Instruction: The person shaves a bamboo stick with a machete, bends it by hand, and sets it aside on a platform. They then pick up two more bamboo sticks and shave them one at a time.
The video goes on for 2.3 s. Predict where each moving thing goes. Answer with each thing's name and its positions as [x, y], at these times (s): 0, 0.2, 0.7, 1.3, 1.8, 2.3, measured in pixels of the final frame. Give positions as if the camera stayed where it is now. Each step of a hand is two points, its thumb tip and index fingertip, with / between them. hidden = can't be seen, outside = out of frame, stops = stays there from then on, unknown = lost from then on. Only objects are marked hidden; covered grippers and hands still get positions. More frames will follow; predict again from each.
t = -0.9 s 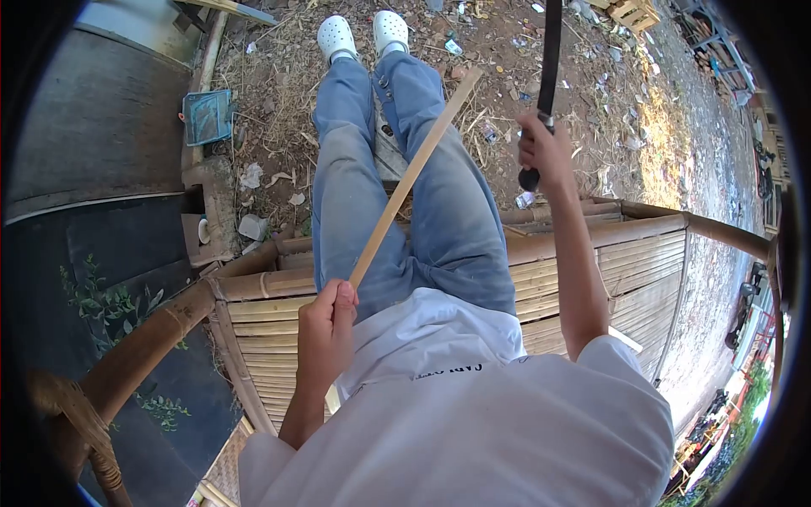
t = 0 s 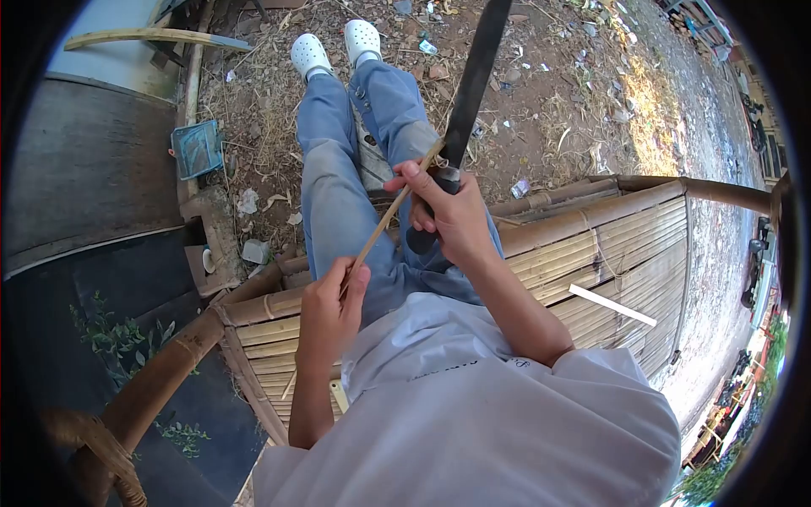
thin bamboo stick: [384, 222] [374, 210] [377, 260] [383, 264] [353, 256] [335, 246]
black-handled machete: [470, 95] [432, 103] [535, 88] [453, 93] [322, 209] [336, 163]
left hand: [359, 262]/[361, 272] [357, 249]/[357, 260] [352, 307]/[355, 336] [357, 315]/[360, 335] [340, 291]/[351, 318] [337, 260]/[335, 278]
right hand: [410, 159]/[397, 179] [422, 184]/[425, 200] [512, 86]/[520, 98] [467, 122]/[480, 132] [408, 227]/[421, 224] [407, 187]/[415, 175]

